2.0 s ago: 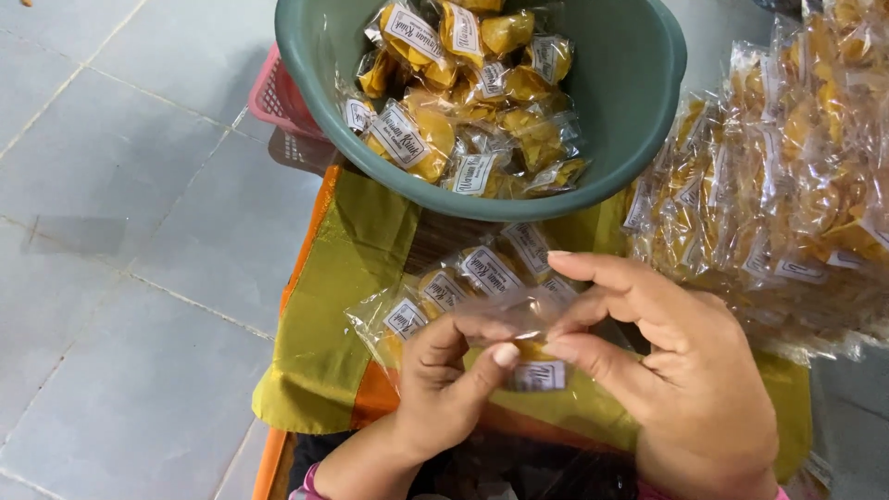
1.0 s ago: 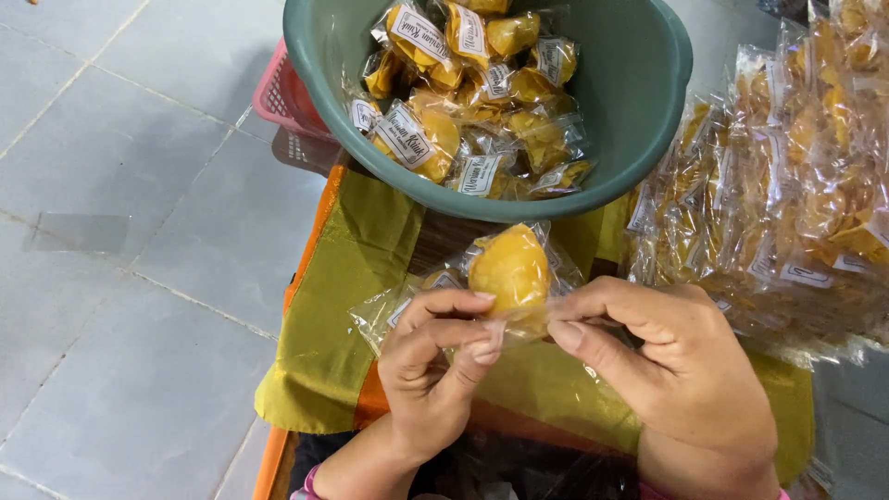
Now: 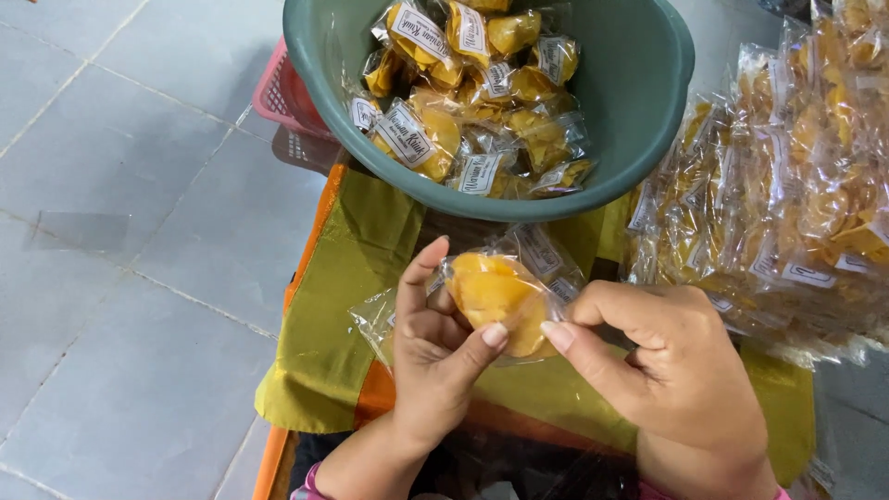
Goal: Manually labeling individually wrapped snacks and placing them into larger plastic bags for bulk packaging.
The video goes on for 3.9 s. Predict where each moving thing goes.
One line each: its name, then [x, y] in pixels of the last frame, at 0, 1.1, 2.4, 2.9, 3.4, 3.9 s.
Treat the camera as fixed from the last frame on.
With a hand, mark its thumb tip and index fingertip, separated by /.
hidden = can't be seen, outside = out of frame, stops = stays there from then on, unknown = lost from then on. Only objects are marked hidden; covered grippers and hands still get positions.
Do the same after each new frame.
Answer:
wrapped yellow snack packet: [500, 301] [567, 391] outside [565, 414] [558, 388] [546, 381]
large clear plastic bag: [521, 378] [521, 378] [576, 441] [567, 426] [574, 424] [565, 416]
left hand: [500, 336]/[445, 246] [528, 381]/[564, 366] outside/[626, 448] outside/[659, 483] outside/[657, 483] [629, 489]/[605, 398]
right hand: [562, 337]/[578, 348] [637, 402]/[606, 380] outside [575, 430]/[571, 393] [562, 406]/[568, 374] [539, 406]/[544, 367]

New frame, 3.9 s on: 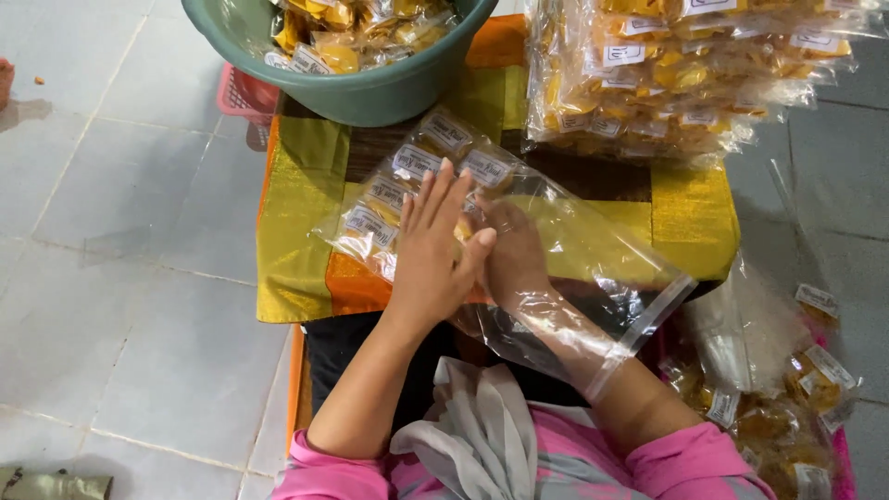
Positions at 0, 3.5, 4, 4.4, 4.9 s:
large clear plastic bag: [503, 257] [446, 225] [444, 230] [447, 230] [454, 229]
left hand: [496, 231]/[472, 176] [481, 255]/[461, 205] [483, 268]/[464, 212] [483, 265]/[470, 213] [490, 266]/[473, 213]
right hand: [473, 248]/[466, 211] outside [315, 35]/[317, 4] [293, 85]/[266, 91] [320, 78]/[263, 67]

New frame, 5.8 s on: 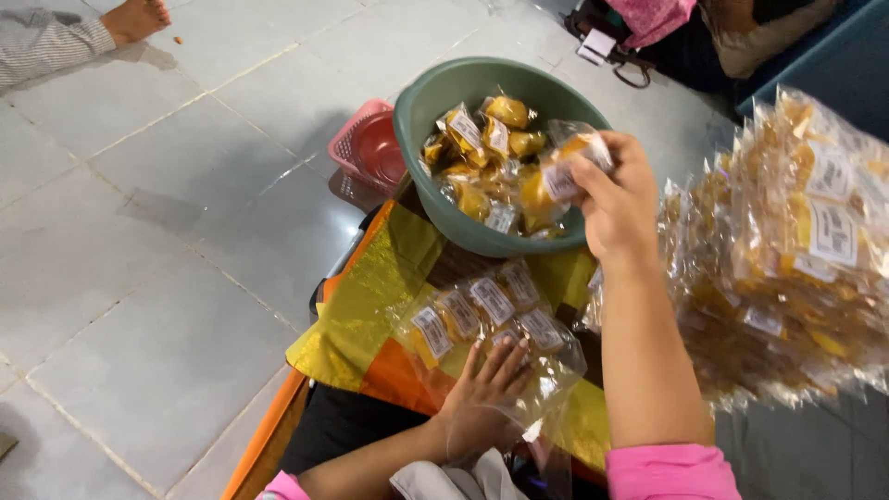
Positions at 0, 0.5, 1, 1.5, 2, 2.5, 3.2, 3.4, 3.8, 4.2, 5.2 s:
large clear plastic bag: [500, 368] [536, 396] [571, 409] stops
wrapped yellow snack packet: [563, 175] [563, 314] [553, 341] [557, 335] [573, 351] [563, 366] [550, 361] [551, 358] [535, 347] [535, 354] [540, 352]
white printed paper label: [574, 169] [568, 310] [557, 340] [560, 336] [579, 355] [564, 373] [549, 368] [550, 360] [532, 349] [532, 359] [539, 352]
left hand: [521, 423]/[530, 367] [529, 378]/[531, 364] [549, 350]/[534, 322] [543, 352]/[523, 312] [571, 366]/[550, 323] [565, 340]/[560, 345] [544, 363]/[534, 342] [541, 350]/[525, 321] [506, 327]/[498, 307] [504, 323]/[508, 312] [527, 345]/[518, 325]
right hand: [580, 163]/[592, 139] [556, 311]/[560, 279] [582, 321]/[569, 313] [600, 327]/[568, 365] [590, 339]/[593, 332] [580, 345]/[578, 352] [590, 340]/[597, 337] [602, 336]/[607, 337] [613, 354]/[578, 345] [612, 364]/[568, 351] [605, 379]/[574, 362]

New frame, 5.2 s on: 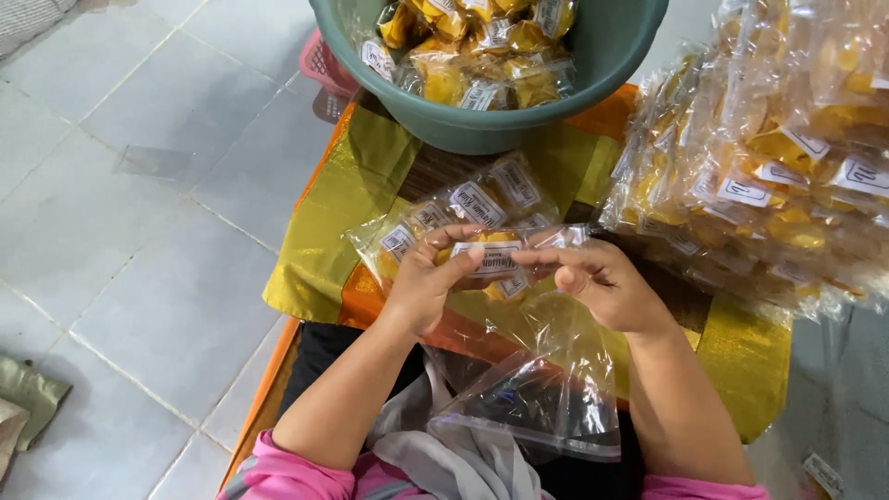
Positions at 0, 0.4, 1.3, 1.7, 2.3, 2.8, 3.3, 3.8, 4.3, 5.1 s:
wrapped yellow snack packet: [490, 257] [494, 248] [498, 248] [490, 249] [500, 250] [500, 262] [530, 252] [530, 243] [523, 252] [521, 251]
white printed paper label: [489, 257] [498, 246] [502, 247] [490, 248] [502, 248] [508, 259] [542, 248] [550, 238] [527, 258] [529, 252]
left hand: [481, 251]/[476, 230] [494, 266]/[479, 212] [491, 260]/[480, 229] [496, 261]/[481, 231] [470, 232]/[481, 210] [454, 224]/[480, 217] [461, 232]/[485, 218] [498, 262]/[495, 230] [482, 246]/[494, 227] [487, 265]/[488, 209]
right hand: [556, 278]/[525, 262] [560, 265]/[528, 241] [559, 279]/[539, 248] [524, 287]/[512, 253] [543, 276]/[523, 245] [545, 277]/[529, 257] [570, 247]/[568, 248] [583, 248]/[577, 234] [577, 272]/[549, 255] [588, 279]/[555, 250]

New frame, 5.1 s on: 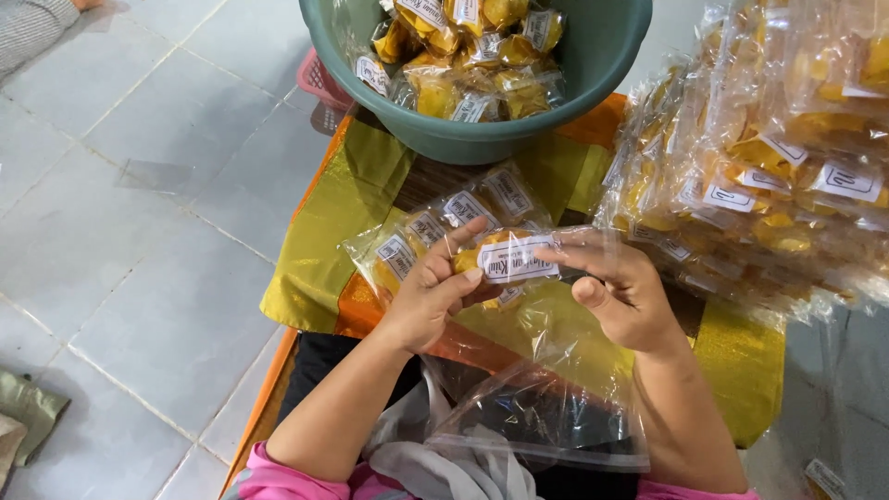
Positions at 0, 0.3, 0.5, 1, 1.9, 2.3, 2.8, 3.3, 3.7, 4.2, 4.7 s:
wrapped yellow snack packet: [510, 257] [510, 259] [509, 261] [506, 263] [496, 261] [493, 256] [491, 264] [501, 258] [497, 261] [498, 274] [492, 274]
white printed paper label: [518, 258] [522, 259] [516, 266] [506, 266] [506, 265] [501, 258] [495, 265] [520, 257] [508, 260] [506, 273] [501, 272]
left hand: [477, 271]/[479, 216] [468, 270]/[472, 216] [472, 271]/[474, 218] [471, 262]/[467, 244] [479, 274]/[468, 234] [488, 276]/[472, 224] [445, 253]/[467, 222] [458, 273]/[461, 216] [460, 271]/[466, 215] [473, 270]/[464, 256] [476, 271]/[463, 260]
right hand: [575, 283]/[543, 255] [588, 274]/[559, 264] [584, 278]/[544, 263] [569, 290]/[535, 270] [582, 279]/[544, 265] [573, 270]/[538, 258] [567, 281]/[532, 268] [565, 274]/[558, 263] [562, 275]/[545, 258] [546, 285]/[543, 273] [536, 282]/[536, 256]

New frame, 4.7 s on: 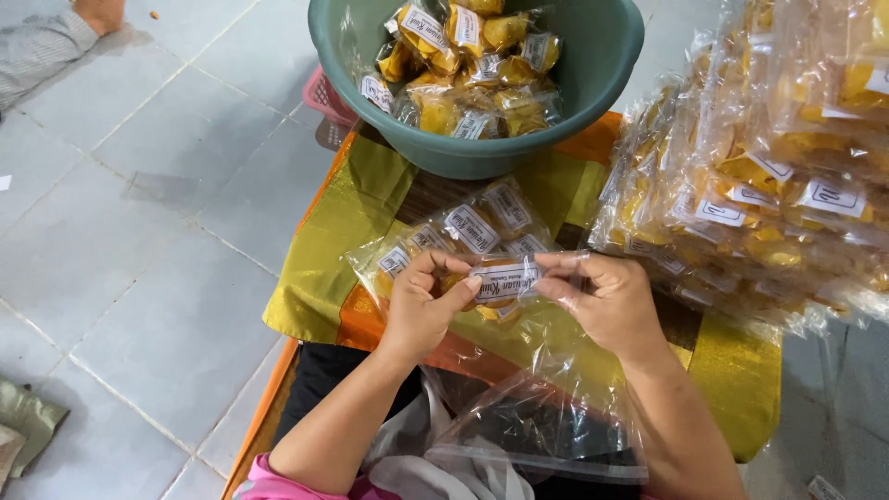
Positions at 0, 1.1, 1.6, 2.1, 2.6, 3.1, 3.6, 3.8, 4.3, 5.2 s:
wrapped yellow snack packet: [497, 282] [498, 303] [470, 242] [480, 233] [487, 236] [491, 240] [503, 257] [497, 248] [499, 249] [508, 250]
white printed paper label: [506, 281] [524, 284] [551, 266] [516, 269] [516, 269] [508, 279] [512, 289] [515, 283] [509, 285] [516, 288]
left hand: [481, 279]/[468, 268] [481, 327]/[501, 326] [461, 263]/[480, 246] [490, 266]/[486, 266] [500, 280]/[487, 277] [491, 276]/[488, 275] [502, 296]/[495, 295] [492, 279]/[490, 289] [497, 289]/[495, 282] [503, 293]/[506, 283]
right hand: [540, 290]/[540, 265] [552, 284]/[547, 284] [581, 272]/[578, 274] [538, 284]/[539, 271] [528, 286]/[532, 241] [532, 288]/[532, 295] [530, 293]/[528, 304] [536, 289]/[539, 298] [521, 297]/[518, 291] [535, 294]/[538, 306]

